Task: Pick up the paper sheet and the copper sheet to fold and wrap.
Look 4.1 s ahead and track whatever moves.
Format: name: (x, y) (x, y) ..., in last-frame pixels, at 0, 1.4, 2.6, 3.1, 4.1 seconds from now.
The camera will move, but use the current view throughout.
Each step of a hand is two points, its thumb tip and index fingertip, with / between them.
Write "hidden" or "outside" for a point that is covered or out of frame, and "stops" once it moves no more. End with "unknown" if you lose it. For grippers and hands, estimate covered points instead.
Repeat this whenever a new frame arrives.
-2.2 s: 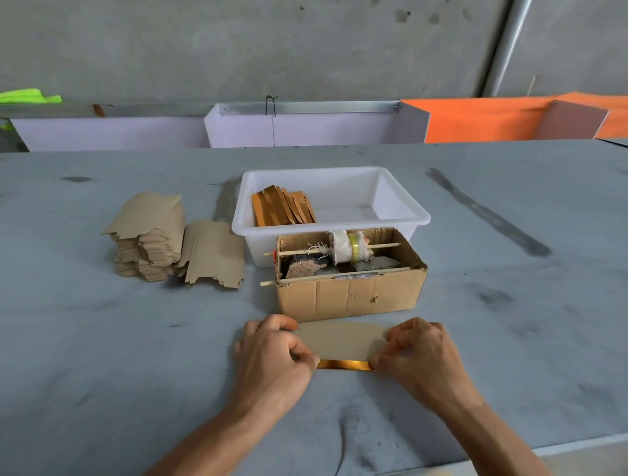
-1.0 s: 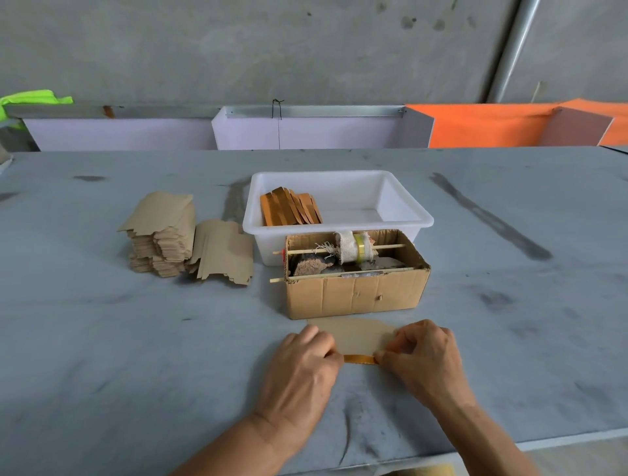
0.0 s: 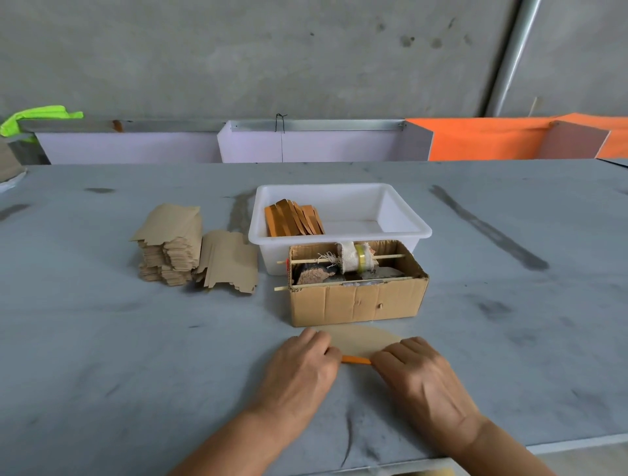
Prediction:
copper foil card sheet with brown paper back: (353, 343) (341, 363) (340, 366) (343, 372) (338, 375)
left hand: (317, 405)/(322, 394) (332, 326)/(327, 328) (340, 329)/(334, 331) (343, 333)/(344, 341) (336, 337)/(338, 348)
right hand: (402, 387)/(395, 385) (369, 352)/(375, 335) (355, 333)/(356, 331) (352, 334)/(347, 338) (352, 345)/(353, 351)

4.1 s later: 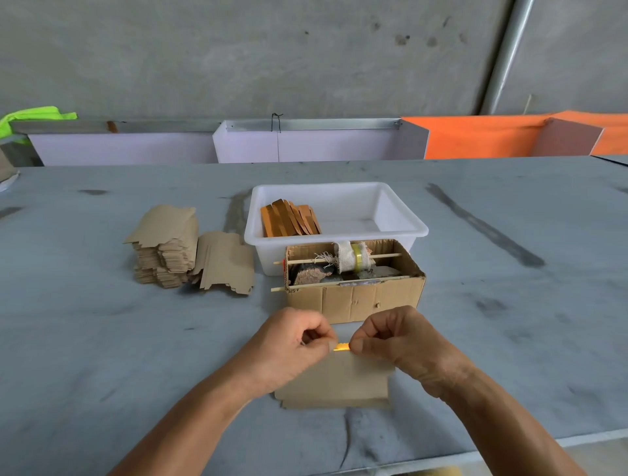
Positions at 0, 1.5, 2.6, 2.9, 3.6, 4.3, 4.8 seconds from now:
copper foil card sheet with brown paper back: (336, 377) (343, 380) (345, 376) (331, 341) (358, 322) (350, 320) (346, 311)
left hand: (333, 338)/(336, 349) (317, 351)/(319, 337) (335, 338)/(334, 326) (307, 326)/(304, 315) (326, 331)/(326, 323) (326, 321)/(328, 333) (327, 324)/(320, 330)
right hand: (349, 346)/(350, 352) (356, 350)/(362, 355) (346, 338)/(351, 353) (393, 324)/(377, 306) (386, 338)/(375, 338) (384, 321)/(379, 333) (378, 321)/(379, 327)

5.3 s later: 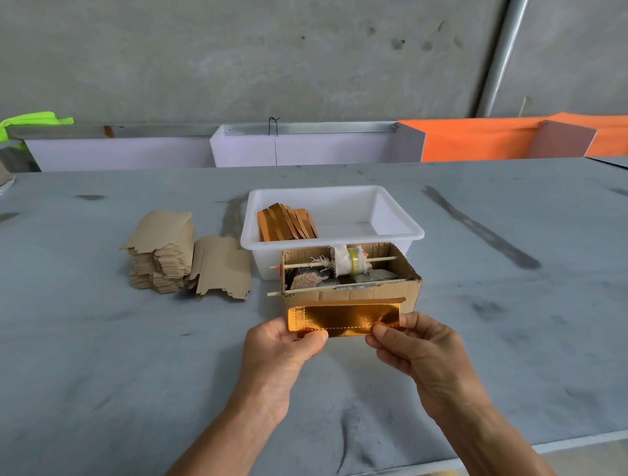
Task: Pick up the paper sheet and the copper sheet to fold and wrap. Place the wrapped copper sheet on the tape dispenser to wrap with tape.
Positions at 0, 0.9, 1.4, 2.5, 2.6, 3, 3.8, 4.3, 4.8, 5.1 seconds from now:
copper foil card sheet with brown paper back: (345, 318) (354, 316) (343, 315) (355, 327) (358, 327) (352, 326) (359, 325) (340, 314) (332, 314) (331, 311)
left hand: (324, 335)/(325, 327) (345, 330)/(329, 309) (315, 315)/(323, 312) (340, 342)/(340, 324) (344, 342)/(345, 324) (348, 345)/(345, 329) (331, 340)/(324, 310) (330, 324)/(328, 320) (325, 324)/(320, 323) (323, 320)/(318, 317)
right hand: (374, 333)/(384, 328) (348, 330)/(355, 309) (389, 313)/(370, 322) (371, 351)/(354, 341) (367, 351)/(354, 343) (354, 350)/(348, 347) (382, 332)/(387, 336) (357, 329)/(359, 329) (369, 260)/(366, 262) (358, 268)/(371, 272)

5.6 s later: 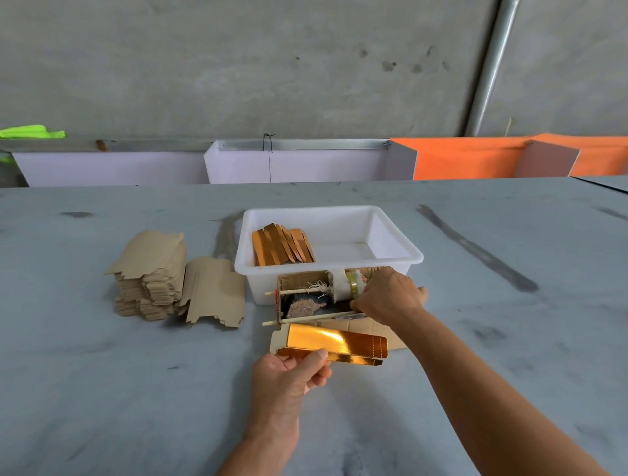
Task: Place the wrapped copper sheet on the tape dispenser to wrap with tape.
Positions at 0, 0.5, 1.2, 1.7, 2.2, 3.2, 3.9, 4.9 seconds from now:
left hand: (324, 353)/(318, 352) (327, 353)/(325, 357) (334, 344)/(325, 329) (334, 346)/(324, 332) (334, 347)/(324, 333) (324, 357)/(321, 357) (327, 357)/(323, 355) (330, 353)/(328, 347)
right hand: (359, 298)/(369, 296) (366, 291)/(368, 290) (360, 290)/(367, 275) (364, 306)/(378, 289) (365, 314)/(383, 301) (369, 327)/(382, 322) (367, 335)/(383, 334) (335, 356)/(345, 353)

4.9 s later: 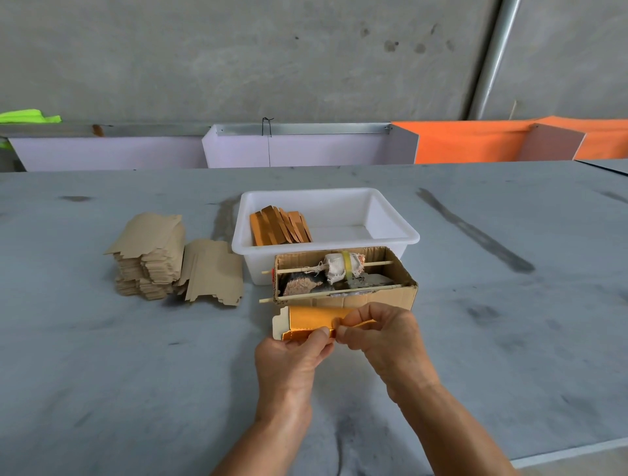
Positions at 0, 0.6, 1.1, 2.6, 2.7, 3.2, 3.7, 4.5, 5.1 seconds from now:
copper foil card sheet with brown paper back: (318, 322) (318, 323) (317, 328) (318, 325) (316, 325) (322, 324) (333, 327) (341, 325) (344, 299)
left hand: (326, 329)/(323, 323) (326, 329)/(327, 323) (328, 329)/(320, 319) (317, 312)/(300, 317) (318, 313)/(297, 317) (324, 313)/(303, 317) (336, 316)/(319, 314) (324, 329)/(324, 334) (302, 309)/(300, 312)
right hand: (331, 331)/(340, 327) (331, 332)/(334, 327) (334, 334)/(330, 331) (310, 341)/(340, 335) (310, 342)/(343, 334) (325, 339)/(351, 333) (336, 345)/(337, 335) (373, 321)/(360, 322) (365, 292)/(365, 298)

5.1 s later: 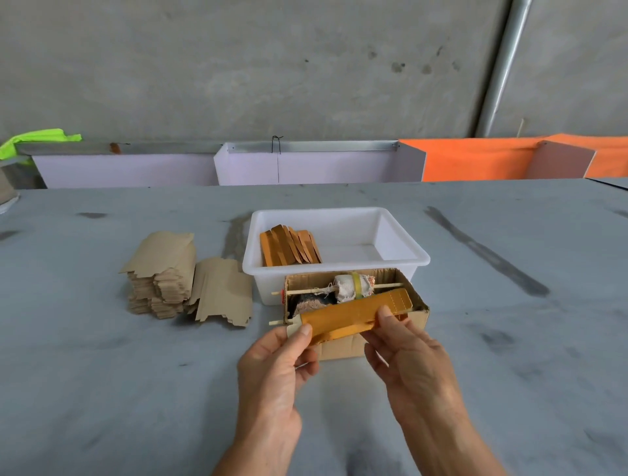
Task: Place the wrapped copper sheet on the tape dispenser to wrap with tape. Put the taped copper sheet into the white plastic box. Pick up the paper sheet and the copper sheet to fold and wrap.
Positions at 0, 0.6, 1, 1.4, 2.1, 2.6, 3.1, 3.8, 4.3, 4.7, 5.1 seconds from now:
copper foil card sheet with brown paper back: (351, 316) (326, 222) (320, 249) stops
copper foil card sheet with brown paper back: (224, 291) (224, 291) (224, 291) (224, 291) (228, 285) (215, 279) (315, 330) (335, 383) (332, 383) stops
left hand: (309, 326)/(307, 329) (282, 247)/(288, 248) (261, 269)/(257, 260) (213, 310)/(216, 295) (199, 332)/(189, 312) (198, 306)/(181, 294) (273, 302)/(271, 295) (310, 436)/(295, 425) (320, 390)/(314, 396) (313, 395)/(293, 405) (303, 388)/(285, 400)
right hand: (372, 309)/(372, 316) (322, 219)/(332, 215) (316, 233)/(320, 229) (204, 282)/(204, 278) (220, 316)/(216, 316) (214, 298)/(223, 295) (330, 307)/(330, 299) (358, 439)/(361, 431) (348, 383)/(348, 376) (364, 389)/(367, 385) (372, 394)/(371, 393)

